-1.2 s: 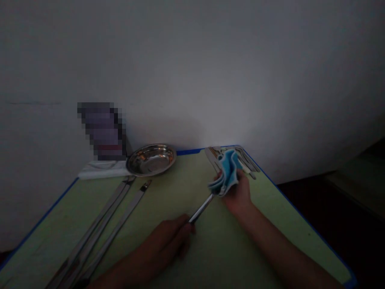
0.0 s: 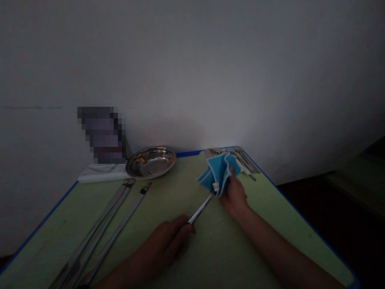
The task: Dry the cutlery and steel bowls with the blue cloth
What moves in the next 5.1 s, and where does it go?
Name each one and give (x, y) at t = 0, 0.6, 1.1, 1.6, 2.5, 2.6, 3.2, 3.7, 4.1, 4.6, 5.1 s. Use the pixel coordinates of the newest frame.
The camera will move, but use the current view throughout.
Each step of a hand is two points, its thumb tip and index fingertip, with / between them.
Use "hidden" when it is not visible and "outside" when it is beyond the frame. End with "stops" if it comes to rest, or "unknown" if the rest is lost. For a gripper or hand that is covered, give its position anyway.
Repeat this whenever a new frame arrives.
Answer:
blue cloth: (219, 173) (214, 175) (203, 182) (197, 192) (202, 190) (198, 194) (199, 183) (216, 170) (207, 183) (212, 175) (225, 167)
steel table knife: (200, 210) (197, 213) (191, 218) (189, 223) (192, 227) (191, 230) (189, 218) (197, 216) (194, 221) (199, 219) (204, 219)
left hand: (192, 229)/(189, 243) (190, 231)/(186, 248) (191, 233)/(186, 254) (192, 235)/(187, 249) (193, 249)/(187, 257) (193, 247)/(188, 256) (192, 231)/(186, 243) (193, 239)/(187, 249) (193, 237)/(186, 250) (191, 245)/(187, 250) (192, 252)/(187, 259)
right hand: (228, 167)/(223, 170) (223, 167)/(217, 168) (213, 171)/(210, 172) (203, 181)/(199, 182) (209, 179)/(205, 180) (207, 181)/(202, 183) (205, 179)/(204, 175) (233, 162)/(221, 161) (217, 173)/(214, 172) (225, 165)/(219, 167) (239, 158)/(231, 161)

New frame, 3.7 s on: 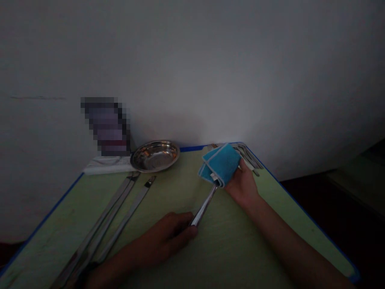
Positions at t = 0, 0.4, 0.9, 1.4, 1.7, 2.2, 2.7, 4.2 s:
blue cloth: (220, 165) (211, 177) (217, 170) (230, 162) (211, 175) (193, 202) (230, 162) (242, 216)
steel table knife: (203, 209) (199, 214) (203, 212) (209, 212) (199, 215) (212, 170) (208, 208) (178, 196)
left hand: (199, 230)/(193, 240) (199, 229)/(192, 241) (197, 236)/(192, 241) (198, 243)/(192, 249) (197, 234)/(192, 241) (192, 223)/(186, 243) (198, 233)/(189, 248) (172, 187)/(184, 190)
right hand: (238, 158)/(226, 156) (221, 168)/(218, 167) (230, 160)/(223, 162) (245, 153)/(236, 157) (227, 164)/(218, 170) (204, 183)/(198, 190) (241, 157)/(236, 158) (225, 199)/(224, 207)

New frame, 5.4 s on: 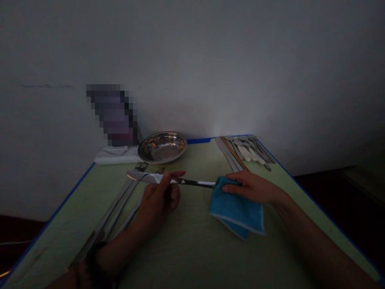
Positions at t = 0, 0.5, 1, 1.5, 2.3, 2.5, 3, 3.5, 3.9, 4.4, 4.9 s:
blue cloth: (236, 208) (208, 230) (245, 209) (221, 222) (233, 184) (228, 157) (204, 165) (222, 160) (242, 150) (206, 176) (205, 177)
steel table knife: (177, 180) (179, 192) (174, 180) (174, 188) (167, 188) (178, 200) (188, 223) (198, 218) (199, 197) (196, 204) (194, 200)
left hand: (172, 172)/(184, 174) (190, 190)/(199, 204) (168, 170)/(181, 176) (183, 183)/(195, 189) (171, 172)/(176, 183) (185, 182)/(190, 197) (204, 198)/(202, 213) (211, 213)/(213, 218) (202, 198)/(208, 207) (204, 202)/(205, 215) (201, 199)/(204, 212)
right hand: (224, 190)/(227, 198) (194, 203)/(196, 210) (229, 190)/(227, 195) (206, 201)/(215, 208) (231, 166)/(229, 172) (243, 148)/(237, 143) (217, 168)/(209, 169) (224, 160)/(221, 159) (247, 149)/(241, 149) (208, 175)/(202, 179) (208, 176)/(208, 191)

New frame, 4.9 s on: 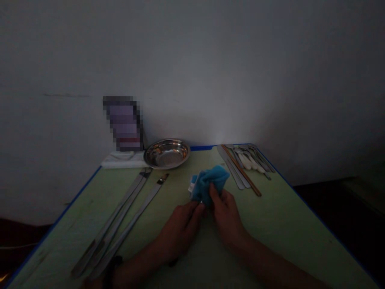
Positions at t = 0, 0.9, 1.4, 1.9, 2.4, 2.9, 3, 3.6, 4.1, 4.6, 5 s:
blue cloth: (208, 184) (219, 176) (216, 173) (233, 178) (253, 209) (261, 202) (262, 203) (231, 190) (202, 174) (200, 177) (218, 167)
steel table knife: (200, 206) (204, 209) (201, 207) (196, 193) (215, 169) (229, 166) (229, 166) (226, 164) stops
steel table knife: (114, 213) (114, 213) (114, 213) (114, 213) (114, 213) (114, 213) (114, 213) (114, 213) (114, 213) (98, 222) (143, 212)
left hand: (205, 205)/(207, 218) (207, 209)/(207, 224) (207, 207)/(206, 223) (198, 188)/(203, 199) (219, 159)/(217, 159) (228, 162)/(225, 161) (226, 163)/(223, 160) (201, 173)/(198, 175) (135, 211)/(120, 204) (119, 209)/(109, 212) (160, 207)/(154, 212)
right hand: (212, 182)/(211, 197) (223, 172)/(222, 187) (222, 171)/(218, 182) (234, 174)/(230, 167) (251, 204)/(246, 200) (260, 197)/(257, 195) (260, 197)/(257, 195) (231, 182)/(227, 179) (209, 171)/(207, 160) (204, 174)/(205, 163) (221, 162)/(216, 159)

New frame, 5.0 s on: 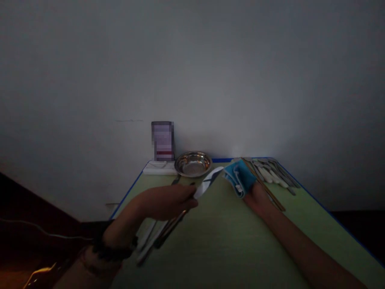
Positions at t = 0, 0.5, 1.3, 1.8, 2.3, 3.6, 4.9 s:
blue cloth: (239, 177) (241, 188) (244, 185) (236, 186) (255, 176) (254, 184) (245, 188)
steel table knife: (189, 202) (223, 211) (229, 202) (233, 203) (241, 206) (245, 193) (243, 202)
left hand: (196, 204)/(191, 208) (222, 196)/(219, 205) (230, 208)/(229, 220) (233, 207)/(229, 220) (238, 222)/(240, 226) (234, 209)/(234, 223) (238, 220)/(229, 235)
right hand: (242, 172)/(238, 170) (251, 178)/(244, 176) (247, 181)/(239, 181) (247, 182)/(240, 183) (260, 174)/(258, 173) (266, 175)/(263, 173) (254, 179)/(254, 175)

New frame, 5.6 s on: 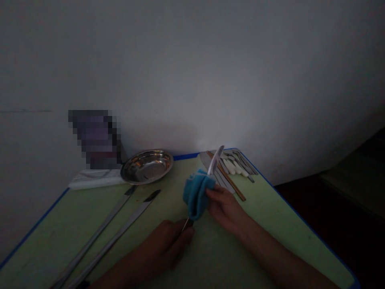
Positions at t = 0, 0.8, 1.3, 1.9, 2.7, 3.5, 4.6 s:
blue cloth: (197, 193) (229, 173) (203, 190) (202, 190) (183, 193) (225, 166) hidden
steel table knife: (189, 219) (203, 215) (194, 217) (193, 215) (183, 200) (194, 209) (193, 207)
left hand: (194, 230)/(186, 247) (195, 240)/(188, 256) (195, 232)/(186, 252) (195, 228)/(187, 250) (178, 207)/(177, 231) (187, 229)/(173, 255) (188, 226)/(181, 242)
right hand: (205, 190)/(204, 183) (233, 167)/(229, 169) (211, 182)/(205, 188) (207, 183)/(203, 191) (184, 190)/(182, 198) (228, 159)/(225, 164) unknown

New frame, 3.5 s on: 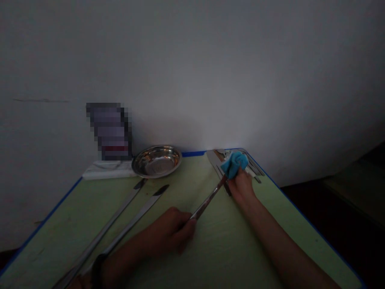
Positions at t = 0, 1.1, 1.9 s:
blue cloth: (235, 164) hidden (211, 180)
left hand: (199, 223)/(185, 246) (200, 219)/(192, 235) (199, 219)/(191, 236)

